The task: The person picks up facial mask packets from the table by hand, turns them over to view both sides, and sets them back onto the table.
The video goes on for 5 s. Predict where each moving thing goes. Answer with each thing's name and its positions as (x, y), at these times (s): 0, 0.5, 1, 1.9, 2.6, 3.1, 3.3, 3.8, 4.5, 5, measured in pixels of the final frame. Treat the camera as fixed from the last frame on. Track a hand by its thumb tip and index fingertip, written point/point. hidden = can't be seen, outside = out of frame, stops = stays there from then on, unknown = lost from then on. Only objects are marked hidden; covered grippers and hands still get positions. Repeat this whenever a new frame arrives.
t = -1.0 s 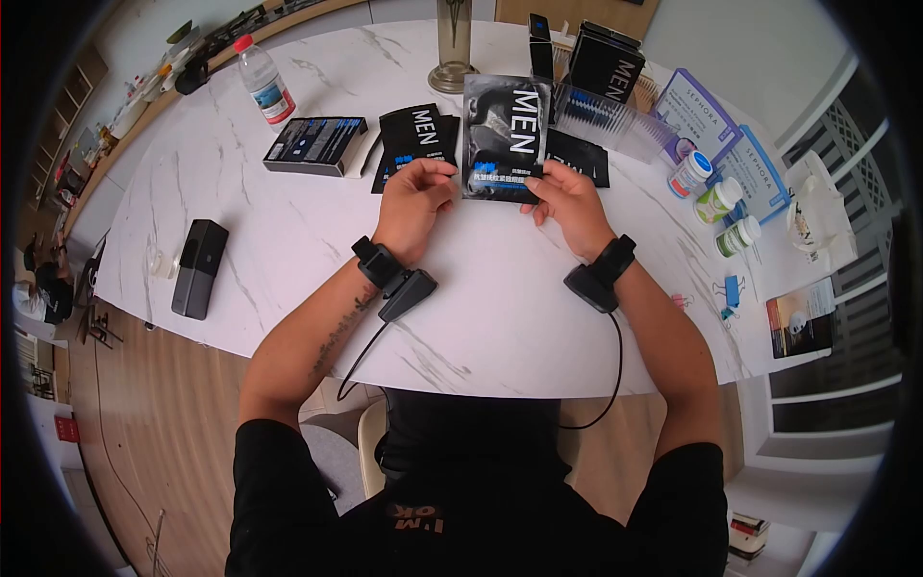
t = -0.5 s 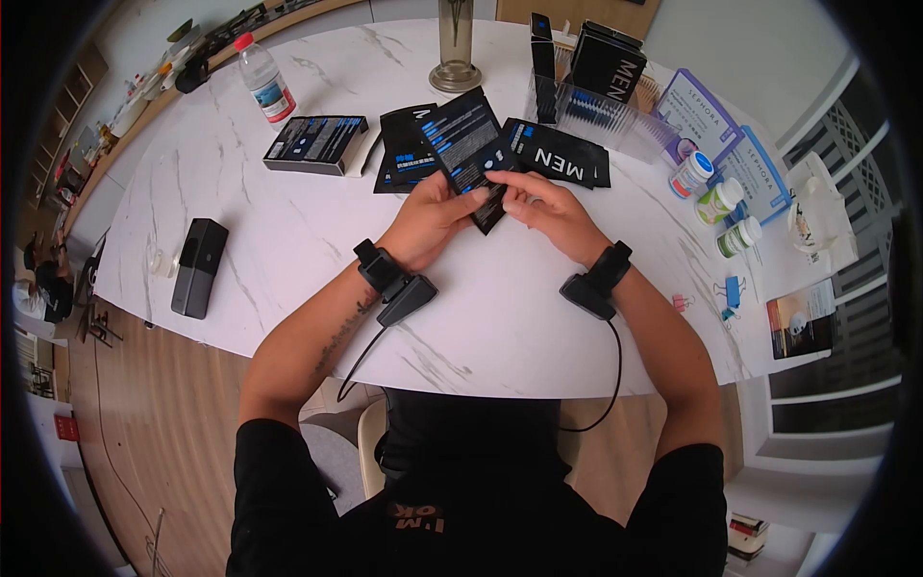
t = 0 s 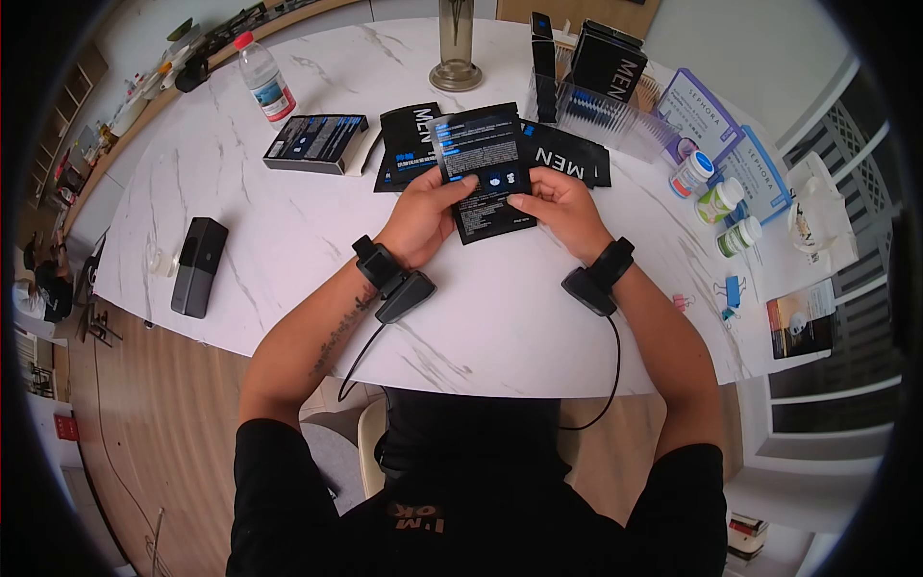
black MEN facial mask packet: (483, 170) (498, 195) (486, 181) (511, 144) (517, 139) (469, 168) (483, 152) (489, 145) (417, 141) (410, 143)
stack of black MEN facial mask packets: (560, 153) (560, 153) (560, 153) (560, 153) (560, 153) (560, 153) (560, 153) (560, 153) (560, 153) (527, 151)
left hand: (470, 180)/(483, 163) (484, 192)/(491, 165) (456, 164)/(477, 159) (435, 155)/(446, 170) (488, 197)/(483, 157) (476, 188)/(481, 167) (475, 189)/(480, 165) (460, 181)/(462, 169) (425, 157)/(427, 153) (437, 164)/(440, 163)
right hand: (513, 201)/(508, 187) (522, 183)/(514, 179) (515, 199)/(511, 185) (539, 170)/(530, 164) (529, 177)/(516, 170) (514, 197)/(515, 188) (519, 193)/(515, 184) (526, 184)/(520, 173) (472, 162)/(472, 157) (556, 171)/(554, 139)

